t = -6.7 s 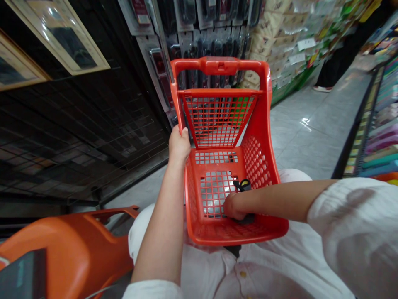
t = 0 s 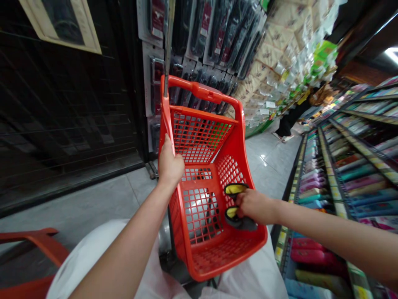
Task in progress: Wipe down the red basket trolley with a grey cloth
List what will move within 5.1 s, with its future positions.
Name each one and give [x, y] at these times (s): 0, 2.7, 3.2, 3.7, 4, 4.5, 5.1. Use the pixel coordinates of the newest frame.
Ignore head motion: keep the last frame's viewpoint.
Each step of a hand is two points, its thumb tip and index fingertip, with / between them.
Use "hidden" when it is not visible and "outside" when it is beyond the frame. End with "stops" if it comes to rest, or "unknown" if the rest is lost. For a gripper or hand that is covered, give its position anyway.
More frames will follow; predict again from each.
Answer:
red basket trolley: [206, 176] [210, 179] [211, 180] [211, 181] [212, 180] [215, 176] hidden
grey and yellow cloth: [236, 208] [226, 159] [236, 177] [238, 156] [246, 206] [198, 266] [225, 286]
left hand: [181, 156]/[172, 129] [180, 154]/[184, 131] unknown
right hand: [243, 217]/[242, 220] [230, 164]/[230, 166] [245, 183]/[239, 183] [245, 167]/[234, 162] [255, 225]/[247, 223] [208, 280]/[190, 263] [240, 298]/outside

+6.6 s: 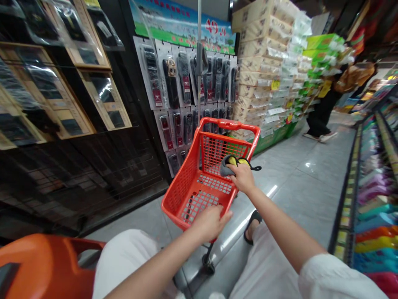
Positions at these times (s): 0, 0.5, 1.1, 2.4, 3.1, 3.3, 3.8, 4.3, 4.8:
red basket trolley: [210, 176] [211, 174] [197, 175] [189, 180] [189, 177] [192, 175] [203, 172] [204, 170] [206, 170]
grey and yellow cloth: [231, 166] [220, 183] [211, 177] [260, 138] [254, 136] [258, 141] [267, 147] [244, 161] [264, 153]
left hand: [228, 210]/[222, 214] [209, 204]/[204, 212] [176, 199]/[164, 213] [207, 187]/[203, 193] [203, 188]/[198, 195] [203, 186]/[199, 191] [221, 180]/[217, 185] [223, 181]/[221, 182] [222, 183]/[222, 181]
right hand: [231, 178]/[225, 168] [225, 192]/[215, 183] [219, 180]/[211, 175] [259, 139]/[257, 136] [249, 136]/[248, 133] [260, 139]/[259, 137] [257, 155]/[261, 147] [246, 170]/[242, 156] [258, 161]/[260, 150]

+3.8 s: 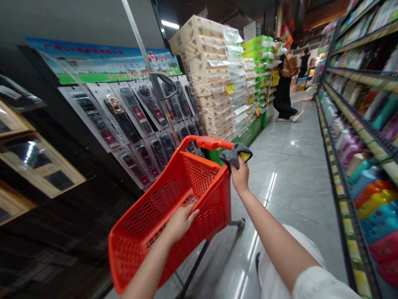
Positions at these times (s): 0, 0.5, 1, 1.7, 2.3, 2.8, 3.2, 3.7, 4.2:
grey and yellow cloth: [236, 155] [218, 178] [236, 162] [228, 185] [229, 176] [236, 178] [241, 179] [232, 184] [231, 179]
left hand: [199, 210]/[199, 216] [202, 210]/[202, 210] [201, 213]/[203, 208] [202, 210]/[202, 206] [202, 209]/[202, 205] [200, 208]/[200, 203] [198, 208]/[198, 205] [200, 207]/[200, 202] [199, 206]/[199, 203]
right hand: [229, 166]/[231, 156] [224, 186]/[214, 174] [233, 172]/[231, 159] [223, 189]/[227, 176] [221, 185]/[227, 174] unknown

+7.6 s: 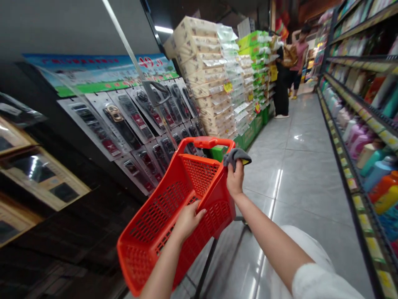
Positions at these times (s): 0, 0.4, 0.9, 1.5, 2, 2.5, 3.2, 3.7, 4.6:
grey and yellow cloth: [237, 158] [227, 159] [224, 166] [208, 190] [227, 163] [222, 172] [229, 170] [225, 178] [228, 172]
left hand: [206, 209]/[208, 206] [206, 208]/[206, 208] [196, 207]/[202, 216] [174, 210]/[193, 232] [178, 209]/[196, 229] [185, 203]/[196, 220] [200, 212]/[202, 216] [201, 212]/[195, 222] unknown
right hand: [229, 166]/[231, 157] [217, 172]/[213, 167] [215, 184]/[209, 176] [206, 205]/[197, 203] [225, 175]/[219, 167] [218, 184]/[215, 177] [228, 176]/[227, 171] [228, 182]/[223, 180] [222, 178]/[223, 175]

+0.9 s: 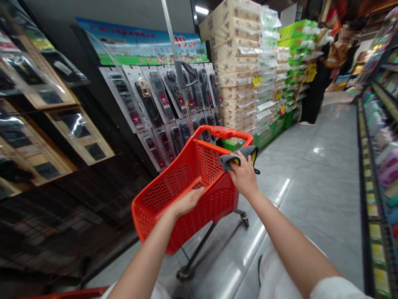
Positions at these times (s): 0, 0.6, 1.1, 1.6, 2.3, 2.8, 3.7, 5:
red basket trolley: [192, 184] [193, 185] [195, 184] [194, 184] [194, 183] [195, 184] hidden [203, 180]
grey and yellow cloth: [239, 158] [218, 177] [242, 155] [235, 164] [242, 163] [236, 171] [241, 165] [239, 193]
left hand: [205, 189]/[208, 199] [184, 187]/[198, 210] [188, 187]/[201, 208] [195, 183]/[202, 201] [208, 194]/[208, 199] [208, 194]/[201, 202] unknown
right hand: [226, 172]/[222, 164] [214, 190]/[206, 186] [238, 167]/[233, 158] [229, 174]/[227, 167] [239, 169]/[239, 164] [237, 175]/[233, 171] [233, 169]/[234, 166] [235, 190]/[235, 186]

